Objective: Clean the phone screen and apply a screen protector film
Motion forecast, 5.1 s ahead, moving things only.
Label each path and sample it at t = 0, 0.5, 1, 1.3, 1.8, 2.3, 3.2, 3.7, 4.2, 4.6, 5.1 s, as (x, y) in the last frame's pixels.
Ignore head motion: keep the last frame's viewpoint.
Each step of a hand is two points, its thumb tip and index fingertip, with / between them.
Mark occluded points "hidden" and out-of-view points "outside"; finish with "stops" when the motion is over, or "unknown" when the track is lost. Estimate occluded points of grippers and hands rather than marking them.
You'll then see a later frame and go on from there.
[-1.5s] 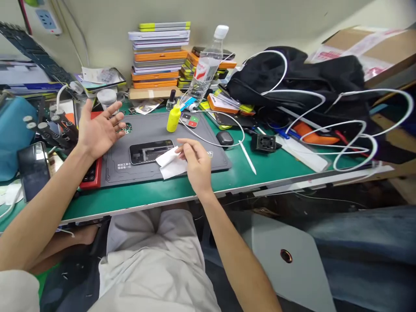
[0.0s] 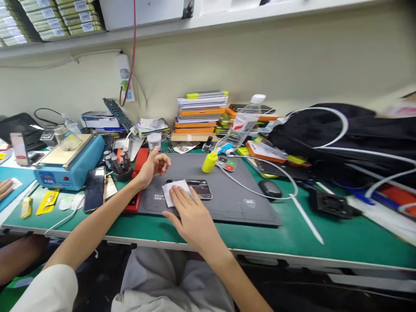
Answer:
white cleaning wipe: (174, 191) (199, 177) (201, 174) (199, 182) (202, 183) (198, 181) (208, 196) (201, 195) (189, 182) (204, 187) (202, 183)
right hand: (165, 210)/(170, 189) (186, 190)/(195, 176) (187, 188)/(195, 174) (186, 195)/(195, 180) (190, 197)/(198, 183) (184, 191)/(192, 178) (192, 211)/(201, 192) (194, 209)/(194, 194) (179, 190)/(188, 178) (194, 197)/(199, 183) (194, 194)/(199, 181)

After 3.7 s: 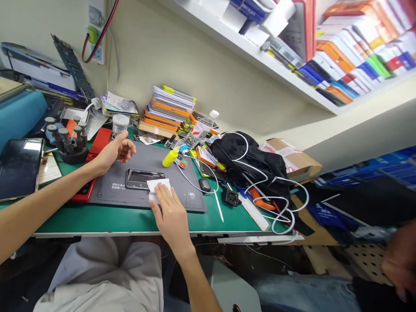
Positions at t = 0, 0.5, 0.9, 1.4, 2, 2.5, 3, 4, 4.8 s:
white cleaning wipe: (158, 187) (149, 174) (161, 180) (160, 177) (154, 178) (154, 182) (148, 173) (151, 182) (161, 174)
left hand: (131, 128)/(131, 154) (131, 127)/(130, 154) (132, 128)/(131, 154) (132, 128)/(131, 154) (133, 128)/(131, 154) (137, 130)/(131, 153) (136, 127)/(131, 153) (134, 128)/(130, 152) (140, 135)/(130, 150)
right hand: (150, 200)/(152, 186) (138, 181)/(148, 170) (151, 189)/(157, 176) (152, 186)/(157, 174) (134, 192)/(149, 176) (141, 196)/(148, 181) (130, 181)/(146, 169) (128, 201)/(143, 182) (160, 181)/(154, 176)

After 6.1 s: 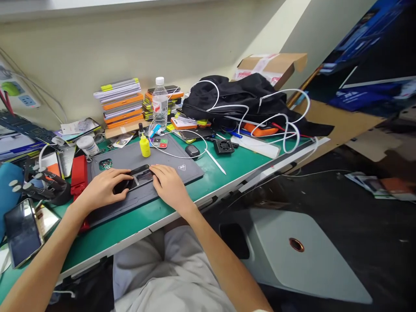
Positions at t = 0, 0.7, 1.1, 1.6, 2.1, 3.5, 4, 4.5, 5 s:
left hand: (127, 188)/(133, 180) (128, 187)/(131, 178) (126, 187)/(132, 179) (126, 188)/(134, 181) (125, 189)/(135, 181) (133, 188)/(134, 181) stops
right hand: (155, 176)/(147, 169) (154, 174)/(146, 167) (154, 175)/(146, 168) (156, 177)/(147, 170) (156, 177)/(147, 170) (148, 179)/(149, 171) stops

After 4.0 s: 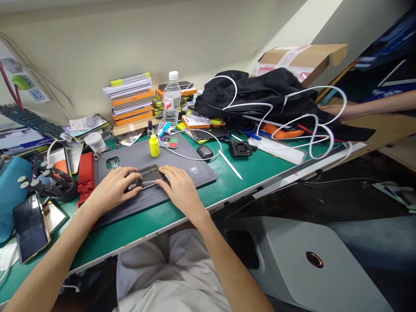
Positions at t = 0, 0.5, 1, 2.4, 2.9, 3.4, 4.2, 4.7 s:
right hand: (155, 179)/(157, 170) (156, 180)/(158, 169) (156, 179)/(157, 168) (158, 178)/(157, 168) (158, 178)/(157, 167) (176, 176)/(163, 163) (170, 178)/(166, 174) (171, 178)/(167, 177)

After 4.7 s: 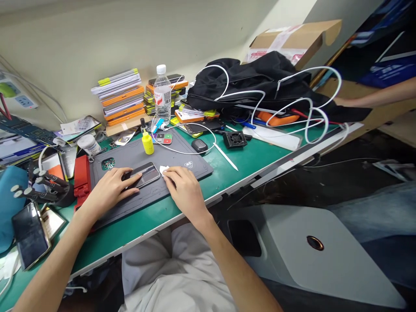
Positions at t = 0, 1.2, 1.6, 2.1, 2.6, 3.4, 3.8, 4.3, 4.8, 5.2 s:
white cleaning wipe: (164, 171) (162, 173) (155, 179) (154, 180) (153, 178) (153, 179) (151, 176) (151, 177) (149, 177) (148, 178)
right hand: (166, 176)/(161, 176) (167, 176)/(161, 176) (160, 183)/(153, 181) (159, 185)/(150, 183) (160, 184)/(150, 181) (162, 183)/(150, 181) (159, 178)/(149, 177) (161, 179)/(148, 176) (158, 175)/(146, 173) (156, 177)/(144, 173)

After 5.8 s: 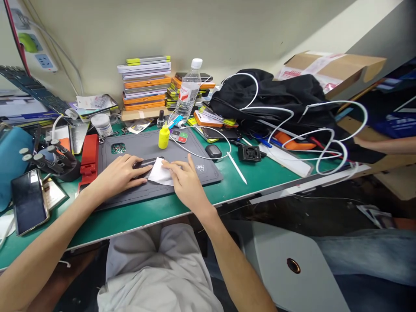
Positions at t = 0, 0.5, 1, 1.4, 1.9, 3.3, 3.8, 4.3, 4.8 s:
white cleaning wipe: (161, 172) (170, 175) (179, 172) (179, 174) (172, 174) (157, 173) (155, 172) (155, 162) (152, 161)
left hand: (146, 179)/(152, 168) (146, 180)/(152, 167) (146, 180)/(152, 169) (145, 180)/(153, 170) (146, 180)/(153, 170) (150, 184)/(147, 164) (148, 182)/(148, 158) (148, 181)/(140, 150) (146, 180)/(140, 152)
right hand: (172, 171)/(160, 166) (178, 175)/(167, 170) (186, 169)/(179, 168) (186, 169)/(178, 168) (179, 172)/(172, 171) (164, 179)/(153, 170) (162, 178)/(151, 167) (155, 172)/(150, 164) (156, 169)/(149, 163)

